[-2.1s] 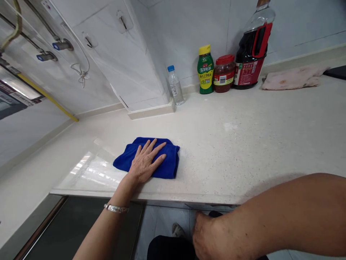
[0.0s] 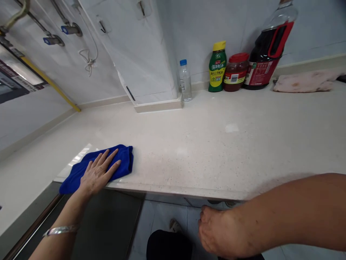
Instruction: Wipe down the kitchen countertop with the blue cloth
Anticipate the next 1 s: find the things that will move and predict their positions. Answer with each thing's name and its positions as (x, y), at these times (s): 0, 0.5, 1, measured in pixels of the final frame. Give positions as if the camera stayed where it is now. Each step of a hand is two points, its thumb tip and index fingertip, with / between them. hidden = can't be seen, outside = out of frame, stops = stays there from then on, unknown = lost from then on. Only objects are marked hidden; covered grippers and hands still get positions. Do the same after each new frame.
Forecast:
blue cloth: (98, 168) (154, 169) (203, 156)
left hand: (118, 161)/(117, 150) (176, 173)/(172, 152) (232, 164)/(219, 142)

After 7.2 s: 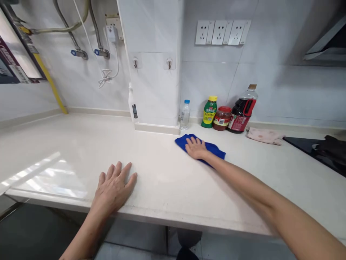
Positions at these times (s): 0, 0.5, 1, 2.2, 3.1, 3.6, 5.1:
blue cloth: (200, 149) (185, 180) (249, 187) (167, 146) (135, 155) (172, 190) (168, 181)
right hand: (186, 145)/(187, 139) (168, 186)/(165, 169) (226, 180)/(217, 167) (152, 142)/(158, 138) (118, 160)/(118, 151) (153, 204)/(146, 184) (154, 193)/(150, 175)

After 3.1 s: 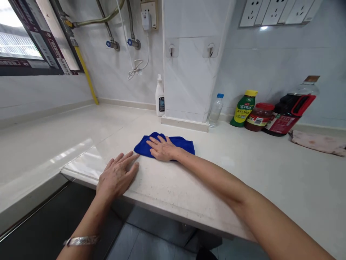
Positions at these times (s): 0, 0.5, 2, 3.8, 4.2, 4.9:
blue cloth: (165, 147) (213, 191) (206, 179) (216, 149) (205, 175) (256, 207)
right hand: (150, 150)/(148, 141) (196, 203)/(183, 179) (193, 191)/(185, 170) (201, 146)/(201, 137) (190, 185)/(181, 166) (232, 213)/(215, 187)

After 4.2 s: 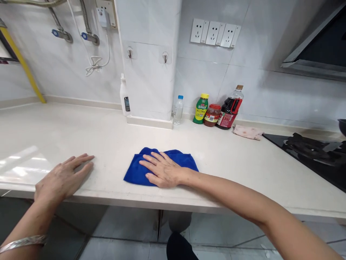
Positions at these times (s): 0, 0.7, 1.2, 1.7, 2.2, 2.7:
blue cloth: (161, 167) (195, 184) (140, 178) (121, 158) (140, 140) (168, 140)
left hand: (90, 160)/(91, 158) (91, 163)/(93, 158) (92, 164)/(94, 159) (83, 161)/(88, 157) (86, 165)/(91, 160) (85, 165)/(90, 160)
right hand: (146, 177)/(140, 163) (178, 193)/(169, 175) (120, 192)/(117, 173) (95, 166)/(95, 155) (123, 139)/(127, 133) (153, 139)/(155, 133)

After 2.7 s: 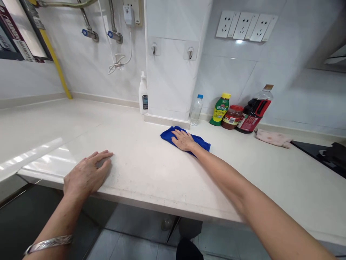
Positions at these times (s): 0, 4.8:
blue cloth: (185, 140) (170, 146)
right hand: (171, 137)/(172, 132) (153, 141)/(154, 134)

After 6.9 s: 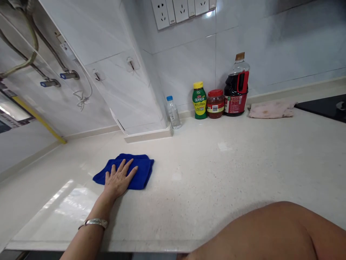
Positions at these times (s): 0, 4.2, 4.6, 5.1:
blue cloth: (124, 171) (99, 209) (67, 213) (66, 217)
left hand: (134, 168)/(132, 160) (106, 217)/(118, 199) (85, 210)/(91, 197) (90, 207)/(82, 196)

